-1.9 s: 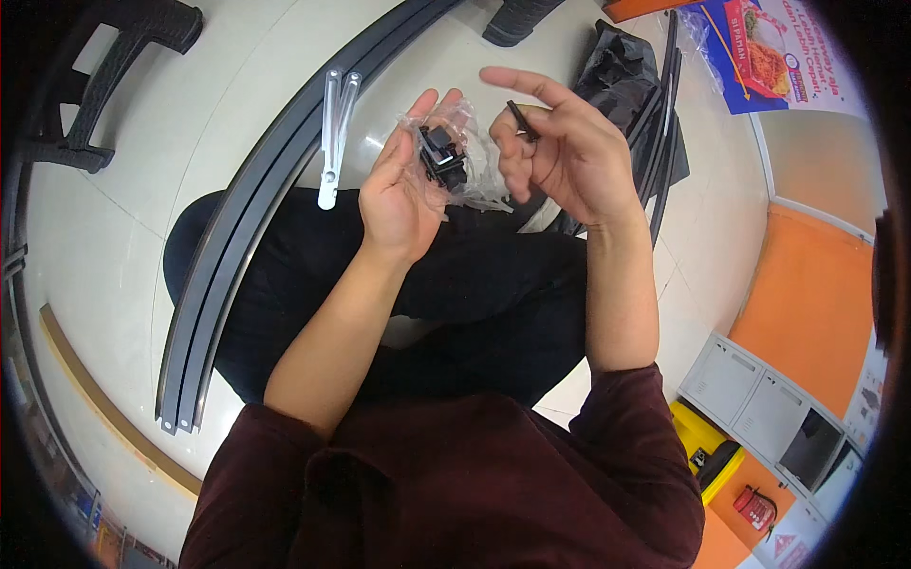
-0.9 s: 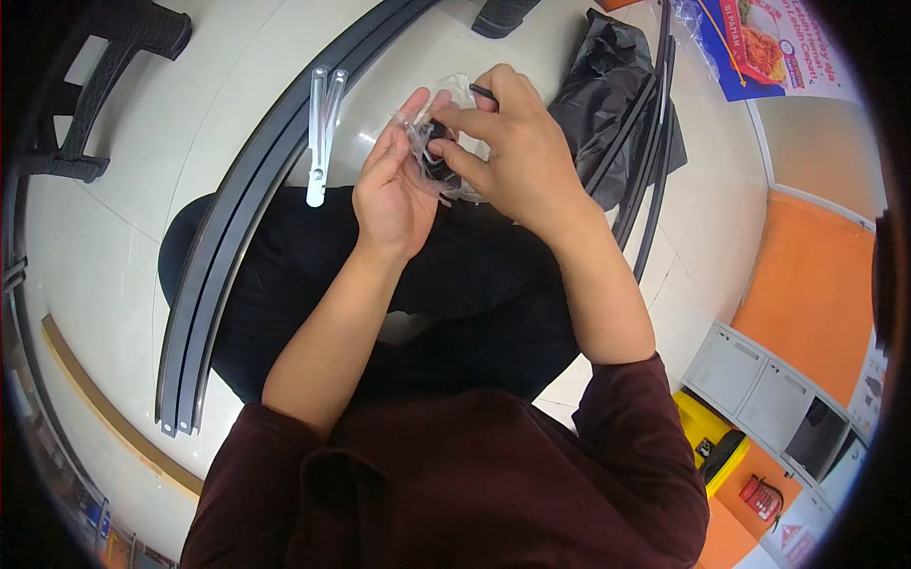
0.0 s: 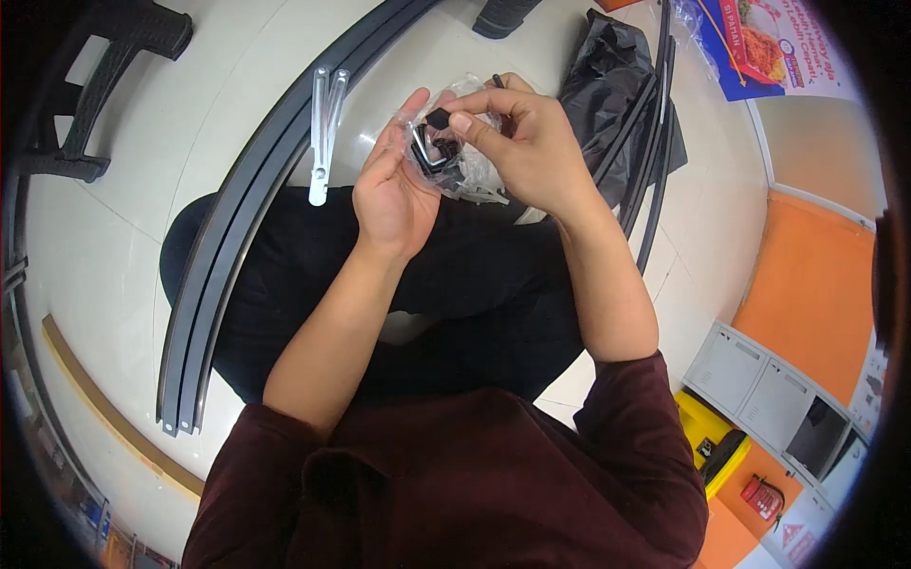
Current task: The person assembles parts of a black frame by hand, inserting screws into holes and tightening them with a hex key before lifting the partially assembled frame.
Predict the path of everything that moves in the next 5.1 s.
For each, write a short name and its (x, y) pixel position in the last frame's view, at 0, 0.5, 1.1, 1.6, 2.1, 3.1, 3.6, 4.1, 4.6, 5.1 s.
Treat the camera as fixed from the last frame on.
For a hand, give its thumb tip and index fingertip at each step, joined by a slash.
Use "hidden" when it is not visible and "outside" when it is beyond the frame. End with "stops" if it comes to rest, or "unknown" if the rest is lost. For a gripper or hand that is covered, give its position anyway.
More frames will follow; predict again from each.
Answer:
clear plastic bag of hardware: (446, 149) (433, 147) (490, 92) stops
black screw: (498, 81) (490, 78) hidden hidden hidden hidden hidden hidden hidden (89, 305)
black double-bar frame with silver handle: hidden hidden hidden hidden (552, 317) (552, 317) (583, 311) (598, 230) (170, 366) (78, 436)
short black bar: (621, 137) (621, 137) (621, 137) (632, 196) (618, 171) stops
left hand: (396, 127)/(426, 94) (386, 127)/(406, 102) (394, 137)/(409, 128) (394, 140)/(411, 132) (385, 135)/(405, 130) (394, 133)/(412, 128) (491, 206)/(492, 179) (158, 400)/(190, 345) (186, 366)/(224, 357) (191, 366)/(188, 335)
right hand: (450, 123)/(447, 108) (465, 122)/(449, 97) (584, 168)/(605, 174) (626, 202)/(611, 200) (607, 203)/(598, 212) (595, 242)/(602, 250) (554, 325)/(562, 315) (642, 271)/(637, 226) (219, 262)/(193, 265) (133, 324)/(115, 337)

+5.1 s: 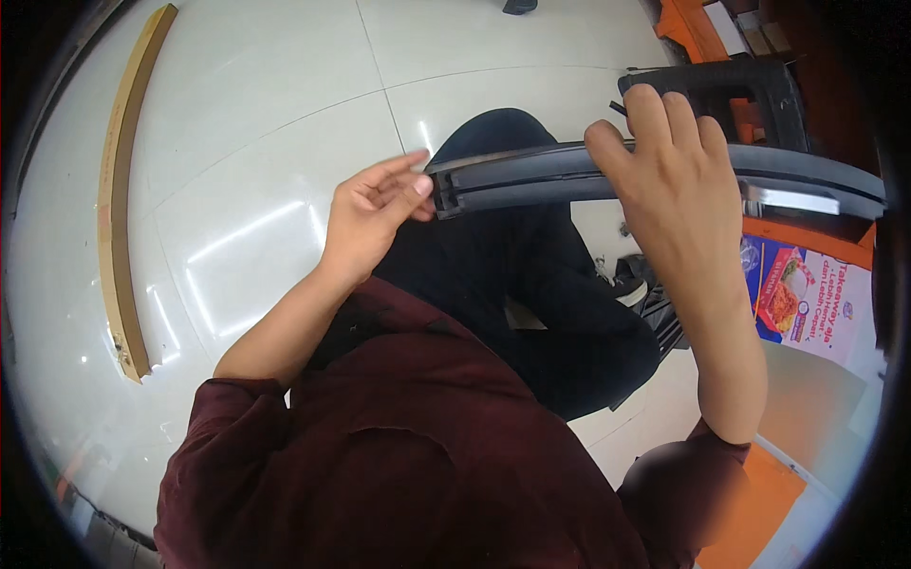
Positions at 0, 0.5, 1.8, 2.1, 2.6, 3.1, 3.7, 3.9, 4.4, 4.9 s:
black screw: (618, 108) (559, 95) hidden hidden hidden hidden hidden hidden hidden hidden
long black double-bar frame with silver hinges: (566, 155) (566, 155) (566, 155) (566, 155) (566, 155) (539, 165) (532, 172) (530, 171) (508, 168) (487, 167)
black double-bar frame with silver handle: (712, 174) (742, 193) (772, 178) (621, 43) outside (143, 48) (252, 9) (281, 4) (298, 34) (246, 53)
left hand: (425, 181)/(430, 163) (456, 215)/(442, 157) (492, 226)/(475, 130) (484, 176)/(477, 139) (387, 122)/(365, 111) (347, 115)/(316, 105) (347, 73)/(325, 62) (357, 84)/(339, 67) (361, 110)/(354, 100) (284, 66)/(272, 97)
right hand: (624, 151)/(623, 140) (598, 160)/(602, 141) (552, 185)/(560, 160) (481, 203)/(391, 166) (436, 248)/(424, 227) (386, 225)/(380, 215) (394, 234)/(390, 219) (396, 234)/(392, 223) (392, 217)/(389, 203) (422, 220)/(407, 198)

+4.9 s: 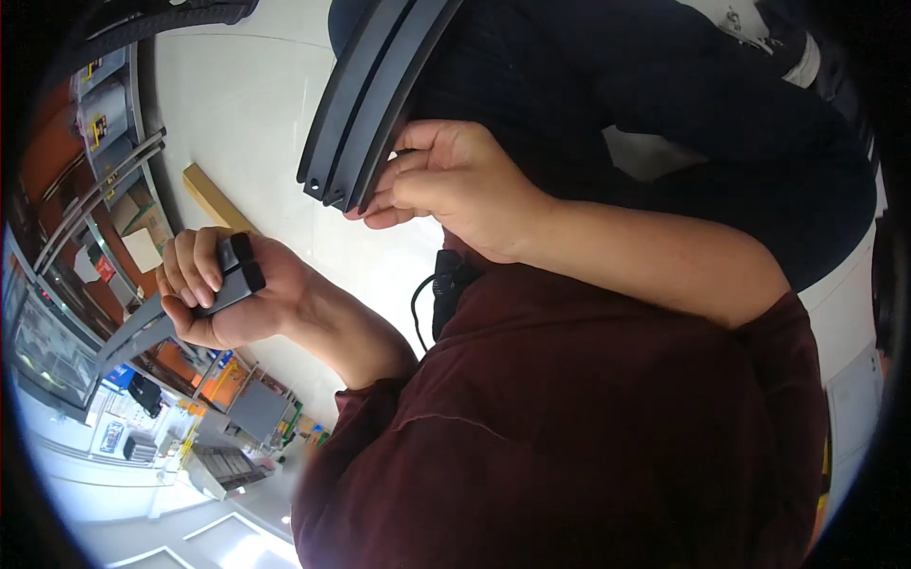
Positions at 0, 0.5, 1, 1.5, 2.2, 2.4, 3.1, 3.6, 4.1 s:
long black double-bar frame with silver hinges: (391, 57) (417, 43) (456, 21) (491, 17) (461, 8) (456, 6) (463, 3) outside outside
black double-bar frame with silver handle: (154, 324) (143, 303) (113, 377) (115, 368) (115, 374) (117, 379) (115, 367) (130, 414) (102, 392)
left hand: (161, 311)/(181, 307) (158, 278)/(175, 280) (185, 255)/(179, 256) (226, 212)/(199, 226) (252, 192)/(218, 217) (255, 193)/(218, 214) (245, 195)/(225, 212) (253, 214)/(228, 226) (253, 199)/(227, 215)
right hand: (372, 194)/(359, 173) (358, 207)/(357, 187) (352, 209)/(349, 188) (364, 206)/(373, 198) (368, 190)/(349, 195) (357, 182)/(348, 196) (358, 183)/(344, 194) (362, 187)/(356, 204) (355, 192)/(364, 209)

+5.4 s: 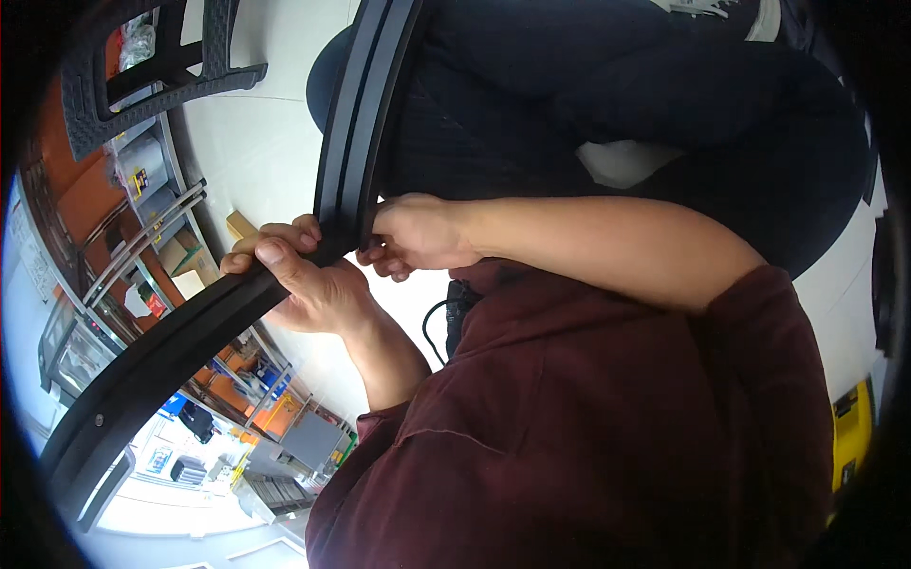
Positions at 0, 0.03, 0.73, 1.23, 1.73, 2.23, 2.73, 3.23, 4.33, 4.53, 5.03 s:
black double-bar frame with silver handle: (149, 367) (149, 366) (152, 363) (151, 368) (150, 369) (157, 376) (159, 374) (163, 381) (158, 369) (159, 376) (154, 364)
left hand: (261, 247)/(247, 248) (262, 246)/(247, 247) (269, 251)/(249, 250) (276, 254)/(251, 249) (275, 256)/(248, 251) (278, 260)/(249, 257) (265, 271)/(252, 261) (273, 269)/(254, 259) (281, 283)/(248, 254) (282, 286)/(250, 258) (288, 287)/(248, 253)
right hand: (354, 228)/(360, 252) (354, 229)/(359, 252) (364, 232)/(362, 254) (364, 235)/(360, 250) (356, 232)/(358, 255) (360, 233)/(372, 250) (359, 226)/(362, 253) (361, 229)/(361, 252) (359, 239)/(380, 244) (366, 233)/(363, 249) (359, 235)/(369, 244)

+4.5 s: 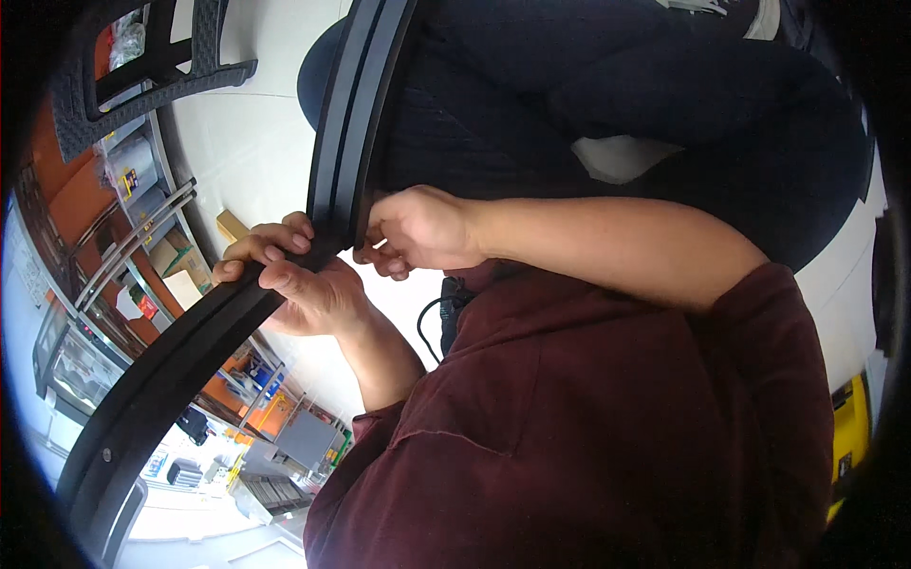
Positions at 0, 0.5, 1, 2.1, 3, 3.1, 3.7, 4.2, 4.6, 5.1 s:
long black double-bar frame with silver hinges: (363, 78) (364, 77) (374, 55) outside outside outside hidden hidden hidden hidden
black double-bar frame with silver handle: (151, 387) (146, 374) (157, 377) (133, 302) (179, 516) (155, 526) hidden hidden hidden hidden
left hand: (275, 289)/(241, 260) (281, 291)/(238, 255) (310, 258)/(257, 249) (242, 348)/(255, 286) (162, 525)/(148, 528) (146, 534)/(135, 541) unknown
right hand: (360, 232)/(357, 249) (352, 234)/(363, 243) (383, 243)/(372, 243) (375, 331)/(332, 367) outside unknown

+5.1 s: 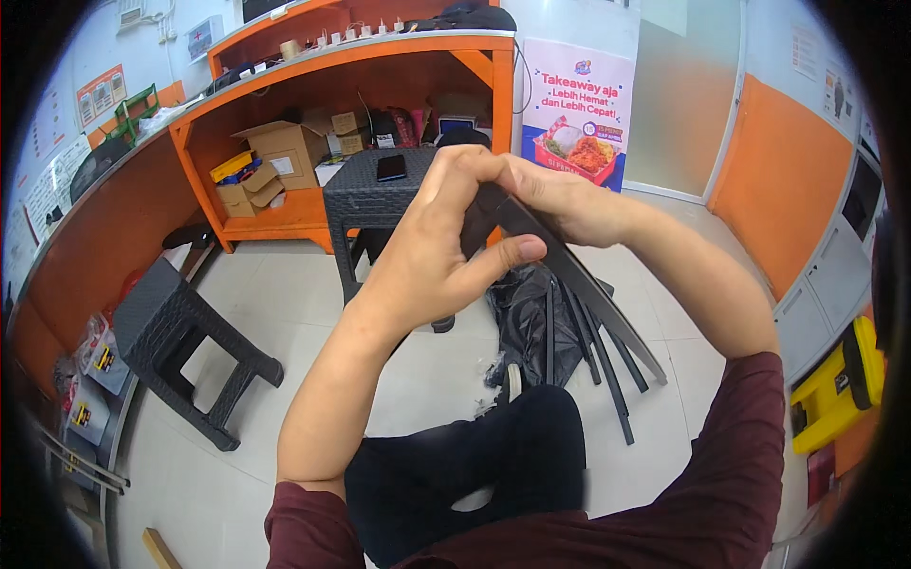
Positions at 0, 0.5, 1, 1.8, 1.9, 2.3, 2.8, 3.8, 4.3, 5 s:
black screw: hidden (483, 268) (451, 323) (437, 279) (418, 279) (414, 259) (410, 264) (409, 280) (420, 301) (436, 298)
long black double-bar frame with silver hinges: (576, 277) (527, 299) (498, 344) (486, 309) (487, 306) (519, 312) (492, 304) (484, 303) (474, 315) (497, 319)
black double-bar frame with silver handle: hidden hidden hidden hidden (404, 364) (434, 325) hidden hidden hidden hidden
silver hex key: hidden hidden hidden hidden hidden hidden hidden hidden (533, 300) (443, 282)
left hand: (531, 259)/(506, 182) (510, 324)/(508, 242) (488, 363)/(454, 286) (455, 313)/(441, 269) (447, 310)/(427, 270) (436, 282)/(418, 252) (429, 276)/(411, 252) (433, 295)/(410, 270) (455, 324)/(429, 286) (476, 330)/(443, 293)
right hand: (502, 168)/(469, 185) (523, 341)/(503, 250) (524, 377)/(480, 291) (493, 359)/(467, 256) (502, 322)/(483, 235) (592, 321)/(583, 298) (507, 364)/(508, 360) (498, 385)/(501, 382) (512, 320)/(493, 292) (453, 282)/(446, 270)

